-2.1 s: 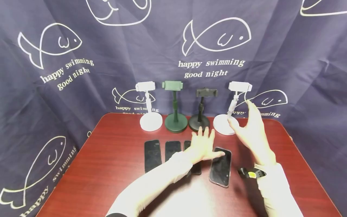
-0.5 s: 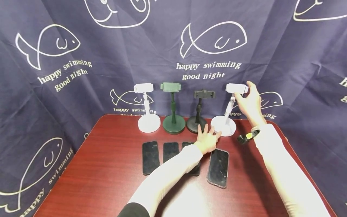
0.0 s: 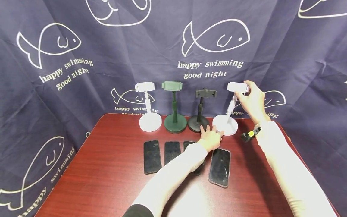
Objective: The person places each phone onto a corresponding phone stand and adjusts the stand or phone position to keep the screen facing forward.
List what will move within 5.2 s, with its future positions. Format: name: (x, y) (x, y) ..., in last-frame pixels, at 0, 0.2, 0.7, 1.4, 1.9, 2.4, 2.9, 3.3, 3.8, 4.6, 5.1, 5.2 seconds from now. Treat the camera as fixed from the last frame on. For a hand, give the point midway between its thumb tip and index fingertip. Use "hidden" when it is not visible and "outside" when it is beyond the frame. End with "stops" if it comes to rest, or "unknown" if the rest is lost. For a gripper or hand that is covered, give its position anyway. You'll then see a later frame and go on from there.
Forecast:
white phone stand: (231, 108) (231, 108) (231, 109) (232, 112) (233, 115) (234, 117) (234, 118) stops
left hand: (226, 136) (225, 138) (225, 141) (225, 142) (226, 145) (226, 148) (226, 149) (226, 150) (226, 151) stops
right hand: (245, 86) (244, 85) (244, 89) (245, 92) (247, 95) (248, 98) stops

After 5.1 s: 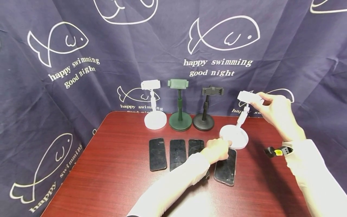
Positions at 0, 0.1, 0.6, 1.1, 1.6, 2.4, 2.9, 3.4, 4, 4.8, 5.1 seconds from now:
left hand: (233, 152) (233, 152) (231, 152) (231, 153) (231, 152) (229, 148) (225, 144) (226, 139) (228, 153) stops
right hand: (257, 98) (257, 98) (257, 99) (258, 99) (258, 100) (256, 122) (248, 144) (247, 160) (238, 179) (233, 178) (232, 179)

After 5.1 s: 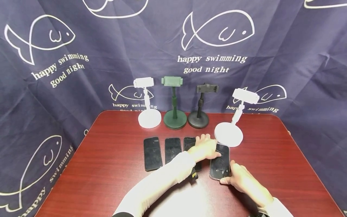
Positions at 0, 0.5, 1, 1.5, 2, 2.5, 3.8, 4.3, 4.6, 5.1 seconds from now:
black phone in a pale case: (220, 162) (219, 163) (221, 164) (223, 164) (225, 160) (228, 154) (229, 132) (227, 124) (222, 121) (226, 125)
left hand: (222, 151) (218, 146) (222, 144) (223, 142) (227, 136) (230, 132) (227, 132) (221, 129) (217, 129) (219, 131)
right hand: (228, 177) (227, 176) (226, 175) (227, 173) (228, 167) (230, 163) (231, 142) (230, 136) (226, 132) (233, 131)

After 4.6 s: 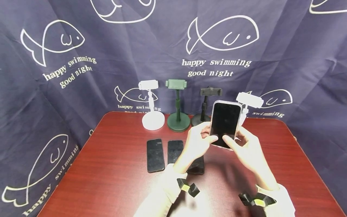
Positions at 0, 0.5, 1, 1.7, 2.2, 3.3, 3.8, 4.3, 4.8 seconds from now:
black phone in a pale case: (225, 124) (229, 128) (232, 129) (237, 128) (234, 130) (222, 127) (217, 124) stops
left hand: (220, 131) (222, 134) (227, 136) (227, 134) (223, 131) (221, 131) stops
right hand: (229, 135) (237, 134) (240, 132) (247, 133) (245, 134) (233, 138) (228, 138) stops

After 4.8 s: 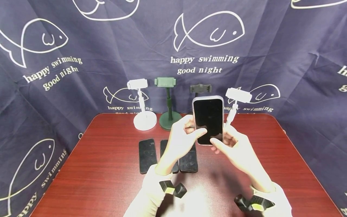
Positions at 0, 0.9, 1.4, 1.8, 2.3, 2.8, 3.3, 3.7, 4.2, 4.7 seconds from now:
black phone in a pale case: (209, 121) (218, 114) (229, 104) (234, 98) (244, 93) stops
left hand: (208, 126) (211, 123) (218, 119) (222, 115) (227, 100) (234, 88) (237, 88) (240, 88) stops
right hand: (216, 136) (225, 136) (231, 123) (237, 119) (242, 111) (245, 115) (242, 112) (242, 114) (242, 110) (252, 111)

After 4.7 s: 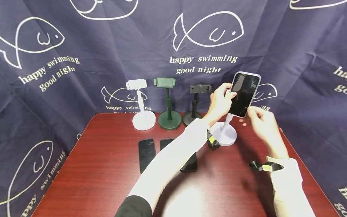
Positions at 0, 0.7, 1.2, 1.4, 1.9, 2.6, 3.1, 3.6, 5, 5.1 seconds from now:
left hand: (239, 89) (239, 90) (239, 90) (239, 91) (237, 90) (237, 90) (237, 90) (239, 91) (235, 95) (235, 95)
right hand: (251, 111) (254, 99) (253, 98) (254, 97) (257, 96) (258, 97) (260, 98) (259, 99) stops

